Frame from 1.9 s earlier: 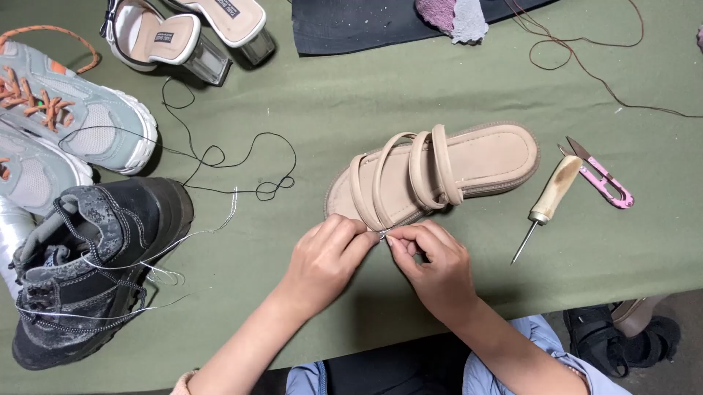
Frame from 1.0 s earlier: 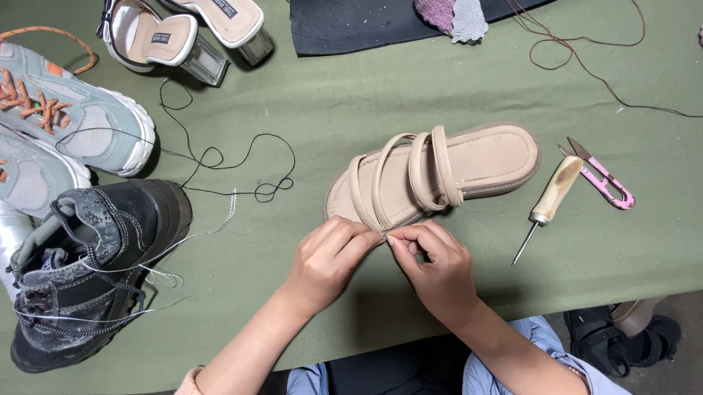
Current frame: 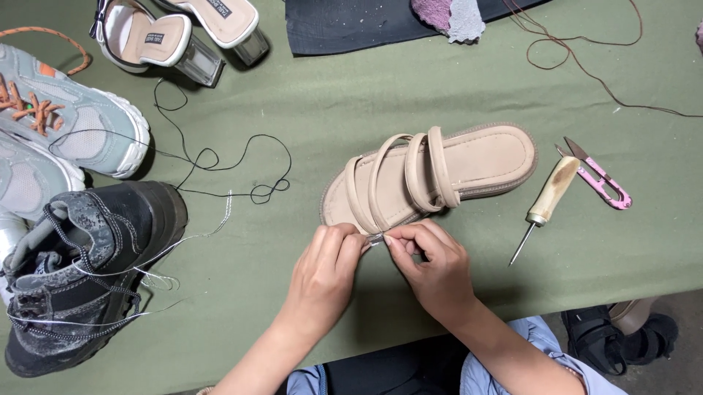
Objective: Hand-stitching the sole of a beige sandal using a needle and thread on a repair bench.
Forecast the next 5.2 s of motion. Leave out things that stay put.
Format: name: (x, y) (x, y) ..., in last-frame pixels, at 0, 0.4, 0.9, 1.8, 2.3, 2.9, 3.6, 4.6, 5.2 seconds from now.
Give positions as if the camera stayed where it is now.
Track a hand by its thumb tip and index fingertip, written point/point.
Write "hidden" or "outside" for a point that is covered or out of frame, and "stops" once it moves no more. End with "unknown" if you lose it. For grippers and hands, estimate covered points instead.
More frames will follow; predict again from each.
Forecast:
left hand: (363, 241)/(359, 245) (356, 249)/(366, 233) (351, 239)/(353, 253) (362, 247)/(360, 249) (374, 252)/(369, 252) (372, 250)/(361, 243) (367, 249)/(364, 249) (373, 237)/(375, 241) (370, 237)/(370, 242)

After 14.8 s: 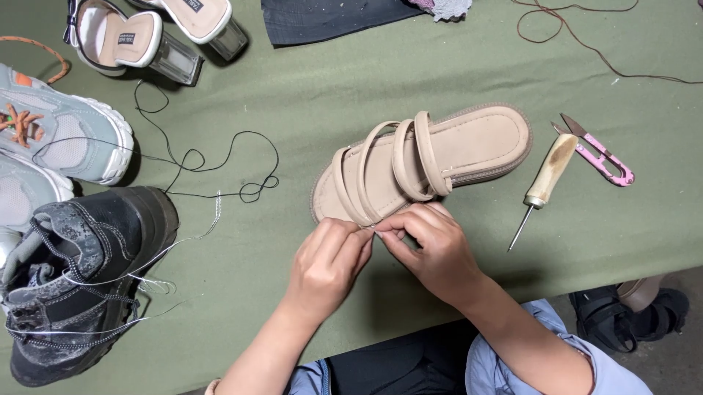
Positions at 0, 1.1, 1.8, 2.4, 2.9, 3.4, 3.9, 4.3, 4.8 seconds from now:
white stitching thread: (372, 228) (375, 231) (374, 229) (371, 232) (373, 229) (370, 234) (386, 242) (389, 241) (387, 247)
left hand: (369, 230)/(367, 236) (370, 230)/(368, 239) (372, 230)/(368, 239) (371, 235)/(366, 241) (360, 232)/(362, 233) (354, 248)/(351, 250) (370, 280)/(368, 273) (377, 230)/(392, 240) (397, 241)/(396, 250)
right hand: (385, 226)/(382, 230) (385, 224)/(382, 228) (387, 223)/(382, 227) (381, 226)/(380, 231) (386, 224)/(385, 232) (395, 227)/(396, 232) (395, 244)/(404, 253) (404, 255)/(412, 264) (398, 278)/(404, 286)

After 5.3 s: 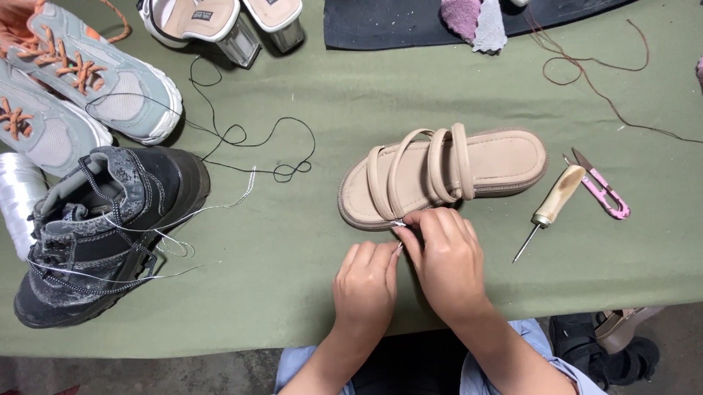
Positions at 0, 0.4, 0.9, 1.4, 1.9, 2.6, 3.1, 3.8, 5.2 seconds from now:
white stitching thread: (398, 230) (384, 240) (380, 239) (381, 243) (398, 233) (403, 246) (396, 232) (398, 226) (399, 224)
left hand: (394, 250)/(395, 248) (382, 244)/(380, 237) (364, 219)/(373, 218) (372, 222)/(375, 218) (391, 246)/(383, 251) (406, 238)/(405, 248) (387, 241)/(395, 240) (390, 227)/(392, 224) (390, 225)/(393, 224)
right hand: (399, 225)/(411, 226) (402, 225)/(403, 226) (400, 227)/(400, 230) (399, 228)/(400, 232) (426, 241)/(417, 232) (412, 265)/(411, 273) (399, 237)/(402, 229) (407, 232)/(408, 234) (403, 233)/(406, 226)

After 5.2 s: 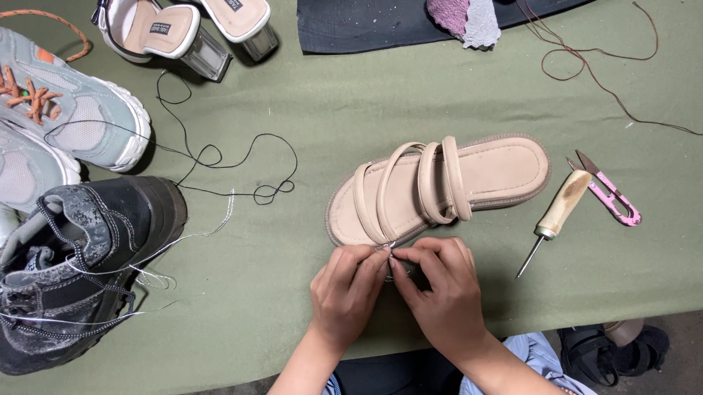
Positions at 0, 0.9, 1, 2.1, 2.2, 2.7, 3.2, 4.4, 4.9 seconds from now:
left hand: (380, 255)/(383, 252) (376, 252)/(383, 248) (375, 252)/(382, 248) (379, 250)/(381, 250) (381, 250)/(383, 248) (385, 253)/(385, 250) (382, 255)/(385, 251) (387, 258)/(384, 261) (389, 259)/(381, 269)
right hand: (396, 259)/(398, 252) (394, 252)/(396, 252) (394, 251)/(394, 251) (404, 248)/(402, 243) (404, 247)/(402, 244) (410, 249)/(400, 244) (407, 260)/(399, 246) (401, 248)/(401, 246) (400, 250)/(402, 246)

